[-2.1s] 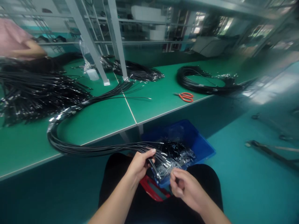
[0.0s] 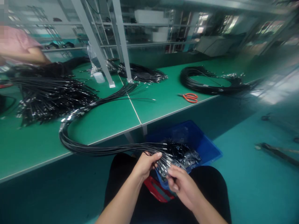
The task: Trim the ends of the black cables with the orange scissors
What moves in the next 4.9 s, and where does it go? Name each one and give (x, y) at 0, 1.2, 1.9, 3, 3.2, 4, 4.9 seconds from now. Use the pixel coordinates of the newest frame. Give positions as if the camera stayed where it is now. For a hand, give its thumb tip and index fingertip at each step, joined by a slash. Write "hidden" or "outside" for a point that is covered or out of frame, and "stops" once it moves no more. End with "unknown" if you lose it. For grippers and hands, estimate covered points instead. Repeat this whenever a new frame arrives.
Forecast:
bundle of long black cables: (73, 147) (72, 148) (73, 148) (74, 148) (74, 148) (74, 148) (81, 154)
left hand: (162, 154)/(159, 160) (158, 152)/(160, 156) (162, 157)/(159, 161) (156, 149)/(157, 153) (157, 149)/(157, 154) (155, 146)/(156, 150) (145, 186)/(143, 176)
right hand: (167, 170)/(170, 177) (170, 176)/(171, 185) (165, 166)/(162, 171) (170, 168)/(172, 176) (167, 171)/(169, 179) (177, 162)/(175, 163) (164, 159)/(158, 157)

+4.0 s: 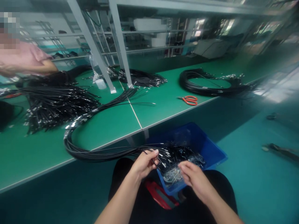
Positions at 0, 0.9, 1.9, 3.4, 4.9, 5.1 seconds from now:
bundle of long black cables: (78, 154) (85, 159) (89, 153) (96, 154) (93, 140) (93, 140)
left hand: (157, 150)/(159, 154) (149, 191)/(146, 180) (140, 149)/(145, 145) (96, 117)/(93, 115) (140, 113)/(139, 112) (143, 114)/(142, 112)
right hand: (181, 165)/(179, 167) (167, 163)/(161, 161) (194, 138)/(182, 151) (176, 139)/(172, 132) (155, 123)/(155, 115) (153, 119)/(153, 110)

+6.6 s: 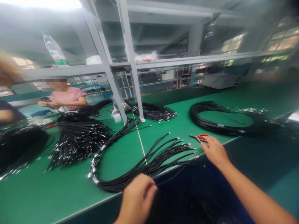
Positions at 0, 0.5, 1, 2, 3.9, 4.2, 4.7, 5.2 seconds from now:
orange scissors: (201, 138) (201, 138) (181, 143) (203, 157) outside outside outside (193, 206)
left hand: (152, 186)/(154, 189) (164, 179)/(166, 183) (142, 159)/(142, 159) (144, 162)/(145, 162) (158, 164)/(157, 152) (155, 162)/(155, 157) (164, 160)/(162, 156) (155, 155)/(154, 151)
right hand: (199, 141)/(200, 136) (203, 139)/(204, 136) (183, 144)/(182, 138) (204, 157)/(200, 150) outside (209, 218)/(207, 200) (212, 216)/(211, 204) (189, 197)/(188, 183)

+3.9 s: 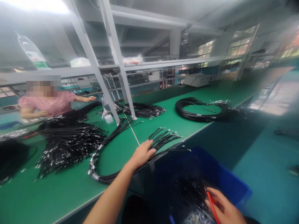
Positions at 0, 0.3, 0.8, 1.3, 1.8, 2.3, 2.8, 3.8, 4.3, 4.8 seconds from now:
orange scissors: (211, 204) (200, 184) (203, 187) (183, 171) (186, 175) (189, 178) (190, 180) (231, 199) (219, 185) (232, 183)
single black cable: hidden hidden hidden hidden hidden hidden hidden (186, 180) (197, 176) (204, 174)
left hand: (154, 151)/(152, 142) (151, 149)/(150, 146) (158, 147)/(157, 145) (150, 145)/(149, 143) (155, 147)/(154, 144) (154, 146)/(153, 143) (152, 144)/(154, 142) (179, 183)/(182, 183) (194, 182)/(198, 172) (199, 177)/(203, 181)
right hand: (210, 198)/(208, 190) (195, 179)/(193, 169) (197, 179)/(197, 172) (179, 167)/(178, 158) (182, 169)/(181, 163) (185, 170)/(183, 164) (186, 172)/(185, 166) (223, 183)/(224, 180) (206, 172)/(210, 167) (216, 170)/(220, 165)

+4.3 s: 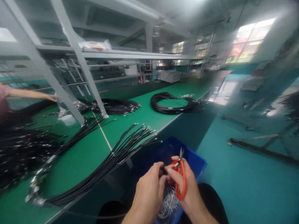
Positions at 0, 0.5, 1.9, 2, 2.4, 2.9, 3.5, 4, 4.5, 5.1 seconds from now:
orange scissors: (180, 174) (189, 169) (177, 170) (178, 171) (179, 172) (178, 170) (179, 172) (169, 174) (168, 182) (169, 182)
single black cable: (163, 170) (168, 167) (165, 163) (164, 163) (162, 163) (161, 164) (161, 164) (161, 164) (155, 159) (159, 160)
left hand: (160, 177)/(164, 165) (165, 171)/(168, 173) (166, 161)/(165, 166) (164, 162)/(164, 167) (160, 161)/(160, 165) (164, 173)/(165, 173) (163, 168)/(161, 173) (163, 168)/(161, 175) (156, 162)/(157, 162) (160, 164)/(161, 167)
right hand: (169, 165)/(174, 158) (177, 160)/(181, 155) (168, 161)/(172, 157) (168, 163)/(172, 158) (169, 164)/(174, 158) (169, 161)/(170, 157) (168, 161)/(174, 157) (165, 169)/(162, 164) (162, 178)/(161, 180) (162, 173)/(161, 178)

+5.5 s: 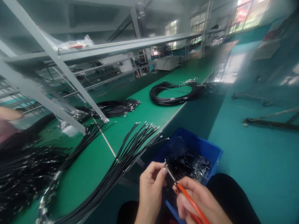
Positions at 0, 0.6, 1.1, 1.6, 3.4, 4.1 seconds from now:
orange scissors: (185, 195) (185, 190) (190, 180) (189, 178) (202, 181) (214, 179)
single black cable: (165, 165) (166, 164) (173, 169) (172, 171) hidden hidden
left hand: (168, 168)/(169, 169) (168, 168)/(170, 170) (171, 172)/(173, 175) (170, 174)/(173, 178) (125, 170)/(127, 171) (183, 177)/(189, 178)
right hand: (177, 190)/(176, 194) (174, 184)/(176, 188) (179, 171)/(185, 162) (173, 167)/(181, 159) (195, 174)/(192, 174) (197, 167)/(201, 157)

